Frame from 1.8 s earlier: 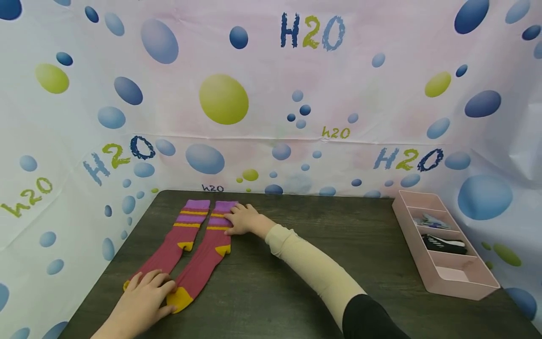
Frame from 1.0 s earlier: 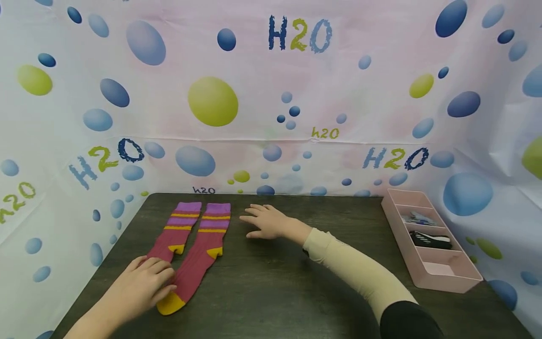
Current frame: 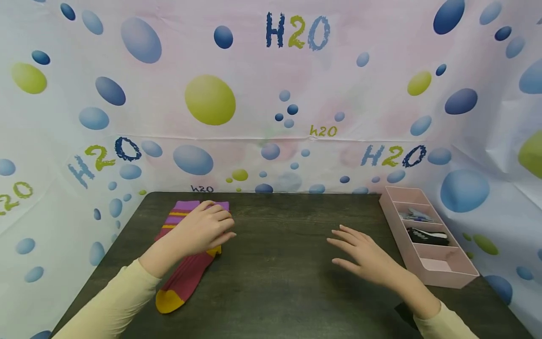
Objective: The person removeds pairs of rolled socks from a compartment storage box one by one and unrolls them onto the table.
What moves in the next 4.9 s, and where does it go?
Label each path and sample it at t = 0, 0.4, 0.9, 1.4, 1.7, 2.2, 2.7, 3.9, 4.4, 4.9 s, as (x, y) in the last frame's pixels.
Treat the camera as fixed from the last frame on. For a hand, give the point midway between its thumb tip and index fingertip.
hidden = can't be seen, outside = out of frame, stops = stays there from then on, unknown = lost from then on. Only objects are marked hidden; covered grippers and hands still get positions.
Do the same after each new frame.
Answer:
left hand: (232, 234) (263, 225) (297, 216) (331, 219) (347, 221) (370, 228) (395, 227) (419, 236) (416, 235) (415, 234)
right hand: (330, 251) (365, 253) (412, 248) (430, 258) (437, 266) stops

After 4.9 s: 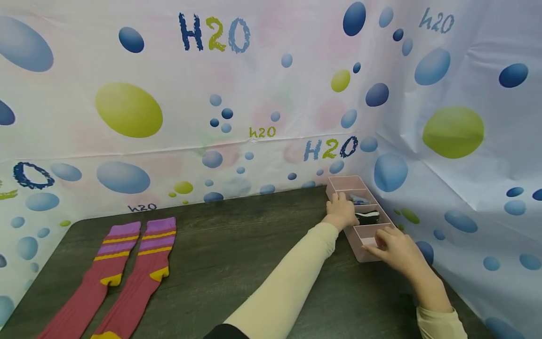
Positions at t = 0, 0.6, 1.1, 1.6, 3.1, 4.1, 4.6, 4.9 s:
black and white striped socks: (368, 218) (369, 217) (369, 213) (362, 207) (339, 208) (288, 224) (261, 235) (245, 247)
left hand: (356, 219) (356, 218) (357, 212) (353, 204) (324, 206) (273, 224) (245, 237) (230, 249)

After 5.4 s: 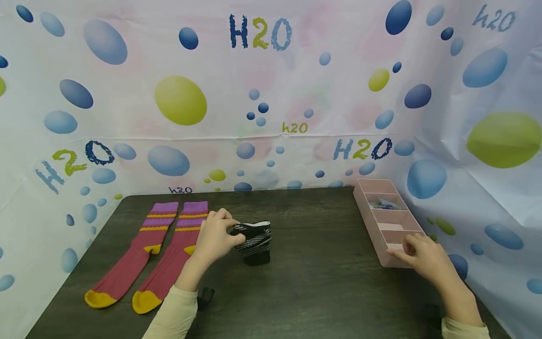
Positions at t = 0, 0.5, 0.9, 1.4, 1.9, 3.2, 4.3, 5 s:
left hand: (240, 232) (237, 228) (237, 229) (240, 237) (241, 235) (245, 231) (251, 215) (255, 204)
right hand: (399, 255) (399, 255) (398, 256) (389, 244) (328, 229) (255, 266) (253, 273) unknown

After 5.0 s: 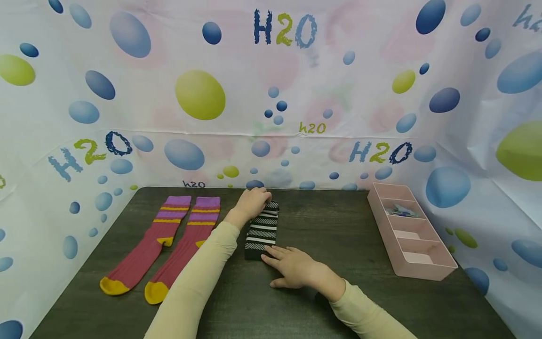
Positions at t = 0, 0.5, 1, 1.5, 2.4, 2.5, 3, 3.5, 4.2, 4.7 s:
left hand: (267, 203) (270, 202) (270, 199) (266, 195) (266, 197) (265, 196) (267, 191) (266, 194) (267, 203) (271, 204)

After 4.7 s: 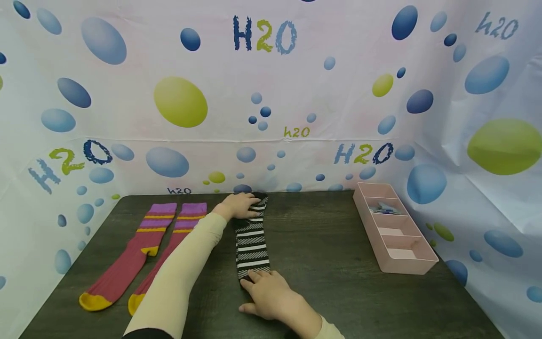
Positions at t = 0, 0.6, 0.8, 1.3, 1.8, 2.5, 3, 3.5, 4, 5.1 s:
black and white striped socks: (252, 240) (260, 238) (265, 236) (261, 234) (254, 242) (245, 244) (237, 245) (230, 245) stops
left hand: (259, 208) (236, 217) (232, 226) (229, 252) (232, 278) (230, 301) (226, 312) (219, 313) (219, 302) (206, 287)
right hand: (238, 297) (274, 273) (284, 261) (291, 236) (282, 226) (254, 221) (239, 222) unknown

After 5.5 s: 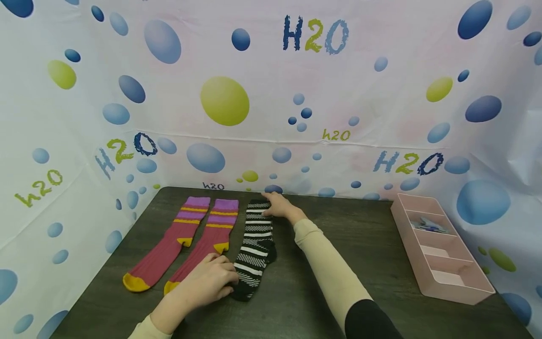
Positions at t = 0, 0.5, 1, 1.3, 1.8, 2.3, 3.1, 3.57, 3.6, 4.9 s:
left hand: (234, 289) (231, 290) (231, 290) (230, 289) (231, 288) (232, 282) (232, 271) (229, 277) (229, 277) (229, 271)
right hand: (260, 203) (257, 204) (256, 209) (258, 210) (258, 209) (257, 204) (256, 196) (256, 199) (256, 199) (252, 186)

